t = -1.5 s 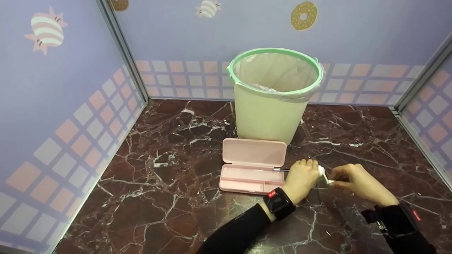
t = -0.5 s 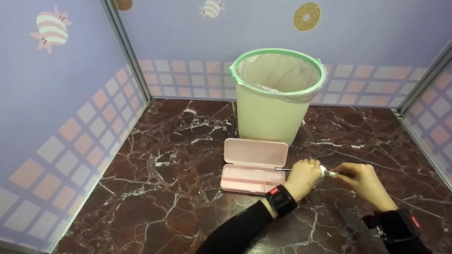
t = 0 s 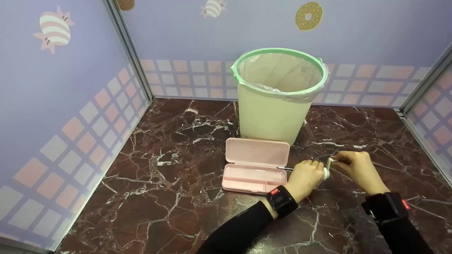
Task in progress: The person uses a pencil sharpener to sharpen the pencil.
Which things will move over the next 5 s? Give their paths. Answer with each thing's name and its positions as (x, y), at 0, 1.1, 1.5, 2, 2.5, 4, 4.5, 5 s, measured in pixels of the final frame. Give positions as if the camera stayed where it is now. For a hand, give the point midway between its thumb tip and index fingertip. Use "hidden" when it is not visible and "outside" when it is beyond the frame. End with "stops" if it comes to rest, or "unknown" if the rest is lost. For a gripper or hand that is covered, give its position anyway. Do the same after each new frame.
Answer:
white pencil sharpener crank handle: (328, 164) (328, 171) (326, 177) (325, 181) (325, 182) (332, 175) (332, 172) (328, 164)
right hand: (330, 160) (323, 171) (320, 178) (321, 184) (322, 188) (333, 176) (334, 171) (328, 159)

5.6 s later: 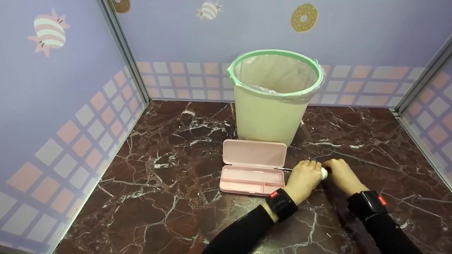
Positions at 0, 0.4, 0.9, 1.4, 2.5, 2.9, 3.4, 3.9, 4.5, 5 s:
white pencil sharpener crank handle: (324, 171) (323, 177) (322, 180) (325, 182) (329, 174) (329, 169) (327, 164) (322, 165) (324, 172) (323, 178)
right hand: (321, 171) (319, 180) (319, 183) (324, 188) (331, 173) (331, 168) (328, 158) (322, 158) (321, 170) (319, 181)

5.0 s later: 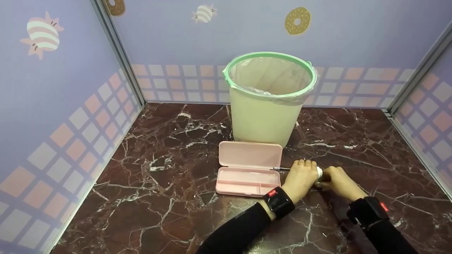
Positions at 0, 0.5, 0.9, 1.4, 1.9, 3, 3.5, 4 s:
white pencil sharpener crank handle: (319, 179) (320, 181) (324, 179) (324, 173) (322, 165) (319, 178) (323, 180) (325, 174)
right hand: (314, 181) (318, 188) (324, 182) (325, 172) (322, 161) (316, 182) (324, 186) (326, 176)

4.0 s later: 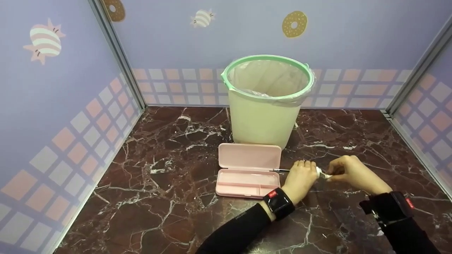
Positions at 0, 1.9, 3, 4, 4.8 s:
white pencil sharpener crank handle: (323, 175) (319, 170) (322, 176) (322, 169) (320, 165)
right hand: (325, 176) (316, 170) (325, 180) (324, 169) (321, 159)

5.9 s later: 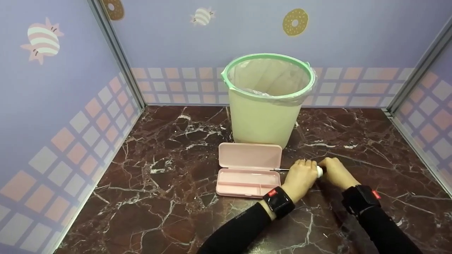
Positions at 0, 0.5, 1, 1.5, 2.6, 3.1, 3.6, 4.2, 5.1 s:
right hand: (317, 172) (319, 186) (327, 182) (326, 167) (318, 168) (315, 181) (322, 186) (326, 174) (320, 156)

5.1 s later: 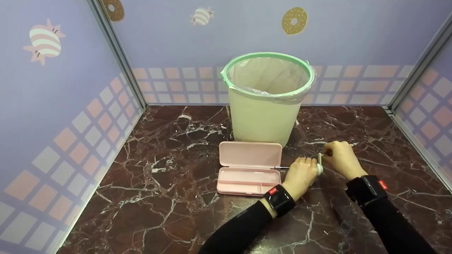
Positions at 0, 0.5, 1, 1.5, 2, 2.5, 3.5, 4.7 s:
white pencil sharpener crank handle: (320, 161) (318, 164) (320, 170) (319, 177) (323, 177) (324, 172) (320, 161) (320, 177)
right hand: (320, 153) (317, 157) (317, 171) (318, 182) (326, 183) (326, 173) (320, 153) (317, 181)

